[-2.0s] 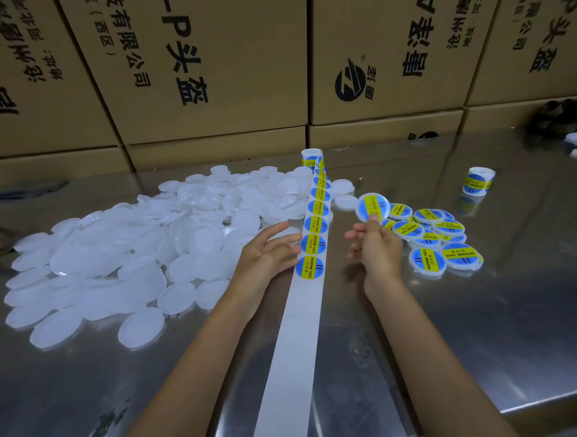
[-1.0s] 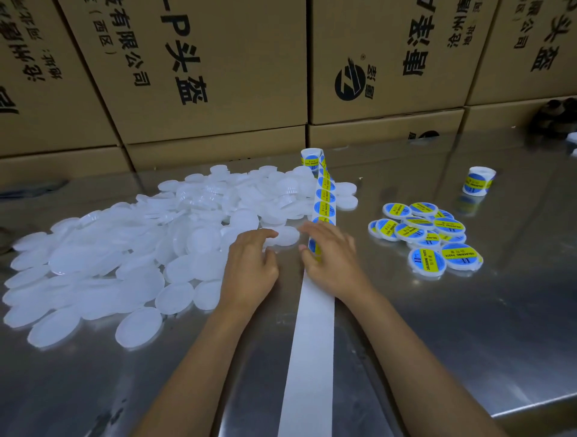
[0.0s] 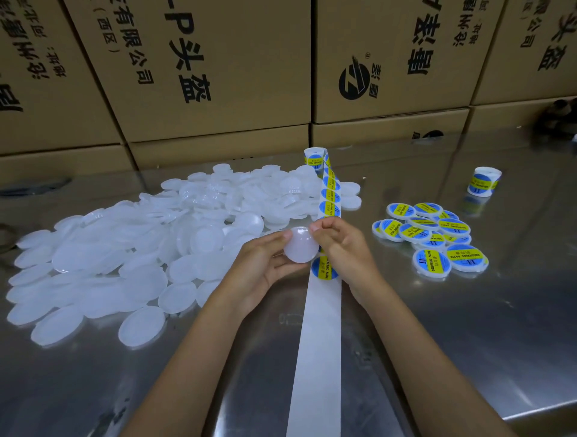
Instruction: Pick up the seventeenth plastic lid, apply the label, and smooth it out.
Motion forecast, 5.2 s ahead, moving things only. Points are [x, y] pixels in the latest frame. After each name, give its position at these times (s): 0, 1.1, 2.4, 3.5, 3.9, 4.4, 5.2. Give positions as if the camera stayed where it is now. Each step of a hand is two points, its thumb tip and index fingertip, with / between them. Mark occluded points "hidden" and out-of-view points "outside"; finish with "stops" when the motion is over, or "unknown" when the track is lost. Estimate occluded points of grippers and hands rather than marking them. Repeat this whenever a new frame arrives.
round white plastic lid: [300, 245] [285, 234] [310, 236] [305, 231] [312, 225] [309, 239] [306, 248]
long strip of round blue and yellow labels: [325, 272] [304, 276] [308, 273] stops
round blue and yellow sticker: [325, 268] [301, 276] [311, 236] [307, 231] [312, 226] [310, 240] [307, 248]
left hand: [290, 235]/[303, 235] [273, 231]/[287, 228] [294, 236]/[310, 227] [292, 236]/[307, 222] [299, 233]/[315, 230] [309, 249]/[303, 247] [309, 229]/[309, 265]
right hand: [313, 227]/[310, 230] [302, 274]/[295, 259] [306, 239]/[313, 226] [293, 234]/[316, 223] [308, 227]/[314, 236] [322, 224]/[324, 246] [311, 226]/[309, 248]

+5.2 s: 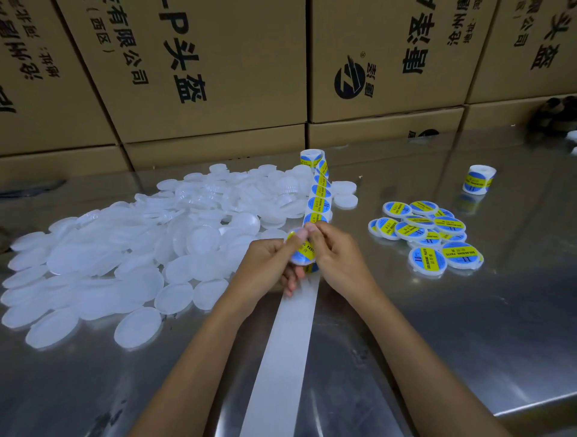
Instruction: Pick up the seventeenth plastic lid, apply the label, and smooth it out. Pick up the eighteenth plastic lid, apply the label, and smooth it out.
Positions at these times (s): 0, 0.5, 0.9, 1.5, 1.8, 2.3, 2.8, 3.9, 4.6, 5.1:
round white plastic lid: [302, 247] [294, 240] [296, 242] [286, 245] [289, 247] [308, 227] [413, 221] [437, 241] stops
round white plastic lid: hidden hidden hidden hidden hidden [275, 239] [275, 239] [294, 239] [282, 235] [278, 229]
round blue and yellow sticker: [302, 247] [294, 240] [297, 242] [287, 246] [290, 247] [309, 227] [413, 221] hidden hidden hidden
left hand: [305, 228]/[305, 264] [284, 221]/[290, 260] [291, 223]/[293, 263] [273, 218]/[287, 265] [291, 222]/[279, 260] [266, 218]/[289, 258] [276, 235]/[290, 262] [278, 234]/[286, 233] [273, 236]/[277, 232] [266, 228]/[273, 224]
right hand: [307, 225]/[305, 247] [286, 229]/[279, 236] [305, 226]/[311, 256] [290, 231]/[311, 262] [296, 229]/[301, 256] [317, 217]/[322, 248] [393, 225]/[388, 225] [304, 238]/[304, 227] [304, 264]/[306, 241] [307, 269]/[304, 252]

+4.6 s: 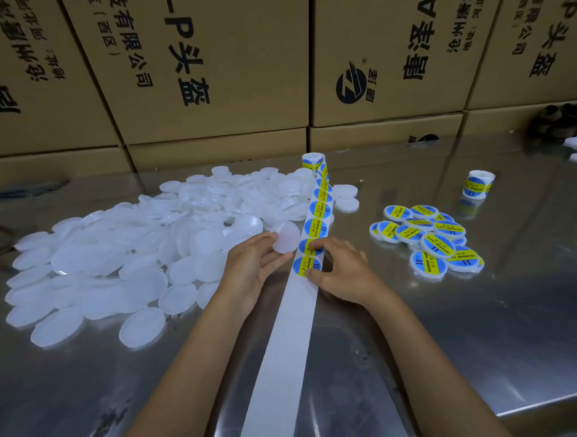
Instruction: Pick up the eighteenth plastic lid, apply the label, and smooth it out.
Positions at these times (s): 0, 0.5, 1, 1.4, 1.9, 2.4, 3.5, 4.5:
round white plastic lid: [285, 237] [281, 231] [290, 236] [293, 240] [303, 236] [312, 238] [311, 238] [309, 244]
round blue and yellow sticker: [307, 266] [308, 266] [301, 268] [300, 267] [316, 237] [314, 238] [312, 238] [309, 244]
left hand: [276, 238]/[280, 234] [270, 230]/[277, 226] [278, 237]/[287, 234] [282, 240]/[291, 241] [288, 239]/[301, 235] [295, 241]/[309, 233] [296, 241]/[309, 234] [313, 246]/[310, 245]
right hand: [307, 266]/[308, 243] [310, 271]/[307, 254] [303, 275]/[307, 262] [304, 271]/[304, 260] [313, 240]/[313, 233] [307, 242]/[314, 236] [305, 241]/[317, 236] [321, 222]/[321, 264]

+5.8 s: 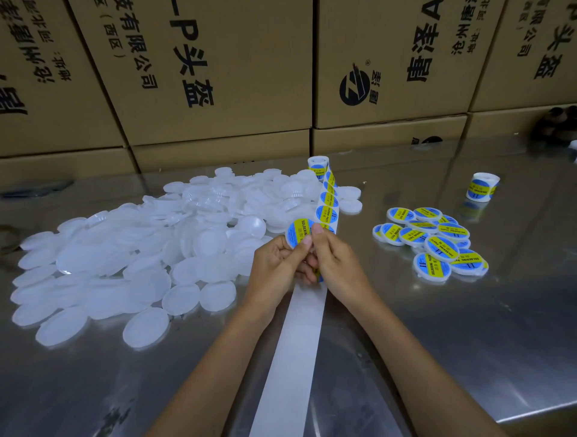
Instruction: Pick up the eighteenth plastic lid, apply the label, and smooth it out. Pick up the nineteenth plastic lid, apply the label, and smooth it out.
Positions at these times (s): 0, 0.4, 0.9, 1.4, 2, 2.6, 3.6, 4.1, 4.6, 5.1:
round white plastic lid: [302, 235] [303, 241] [298, 248] [305, 245] [300, 242] hidden [485, 235] stops
round white plastic lid: hidden hidden hidden hidden hidden hidden [262, 247] [277, 247] [298, 241] [285, 235]
round blue and yellow sticker: [302, 235] [303, 241] [297, 248] [304, 245] [299, 242] hidden hidden hidden hidden hidden
left hand: [307, 237]/[311, 253] [288, 218]/[302, 267] [290, 228]/[294, 259] [308, 247]/[309, 246] [276, 225]/[295, 257] [268, 240]/[285, 241] [265, 255]/[250, 236] [276, 235]/[269, 228] [286, 227]/[302, 234] [276, 231]/[284, 228]
right hand: [313, 227]/[314, 255] [314, 229]/[302, 259] [288, 239]/[300, 271] [315, 230]/[320, 263] [302, 238]/[319, 264] [393, 225]/[384, 225] [345, 235]/[336, 234] [299, 249]/[298, 232] [296, 243]/[293, 242] [310, 269]/[313, 251]

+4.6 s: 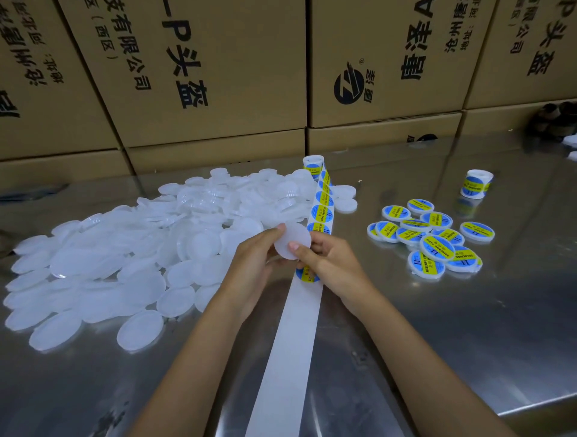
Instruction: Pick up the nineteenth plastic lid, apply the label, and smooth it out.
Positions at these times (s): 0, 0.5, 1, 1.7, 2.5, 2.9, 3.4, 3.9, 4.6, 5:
round white plastic lid: [292, 241] [279, 235] [285, 233] [286, 235] [309, 240] [310, 240] [306, 236] [315, 244] [298, 231] [301, 243]
round blue and yellow sticker: [307, 273] [304, 273] [302, 277] [314, 240] [312, 240] [312, 240] [306, 236] [315, 244] [298, 231] [301, 243]
left hand: [280, 227]/[296, 234] [271, 231]/[279, 228] [276, 235]/[285, 228] [277, 235]/[291, 230] [294, 242]/[310, 233] [295, 245]/[312, 233] [294, 242]/[308, 228] [302, 238]/[321, 230] [291, 234]/[292, 231] [313, 250]/[305, 223]
right hand: [291, 243]/[287, 242] [305, 268]/[308, 250] [301, 273]/[301, 262] [313, 244]/[317, 232] [302, 243]/[315, 228] [303, 243]/[315, 229] [299, 238]/[317, 224] [313, 224]/[331, 260] [291, 239]/[310, 253] [317, 229]/[312, 251]

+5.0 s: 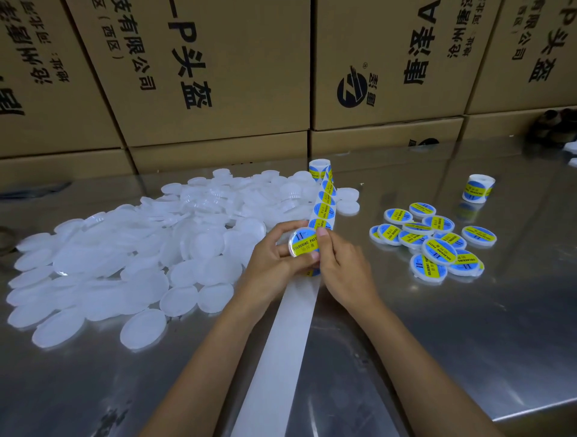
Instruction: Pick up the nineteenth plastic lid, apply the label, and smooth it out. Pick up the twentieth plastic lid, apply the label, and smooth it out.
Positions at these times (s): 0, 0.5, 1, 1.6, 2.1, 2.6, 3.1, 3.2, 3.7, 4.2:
round white plastic lid: [305, 244] [300, 247] [303, 245] [291, 249] [284, 255] [298, 244] [296, 247] [312, 238] [411, 233] [409, 247]
round blue and yellow sticker: [305, 244] [300, 247] [303, 245] [291, 249] [284, 255] [298, 244] [296, 247] [312, 238] [411, 233] [409, 247]
left hand: [316, 251]/[309, 224] [285, 226]/[302, 226] [302, 242]/[304, 221] [287, 233]/[291, 232] [287, 236]/[287, 241] [306, 259]/[302, 230] [284, 238]/[296, 229] [290, 243]/[292, 222] [270, 247]/[281, 231] [257, 251]/[255, 234]
right hand: [321, 230]/[315, 253] [294, 243]/[310, 258] [315, 228]/[312, 259] [307, 243]/[311, 264] [285, 251]/[310, 270] [303, 239]/[312, 271] [299, 240]/[312, 268] [315, 231]/[322, 260] [381, 236]/[379, 231] [362, 234]/[355, 230]

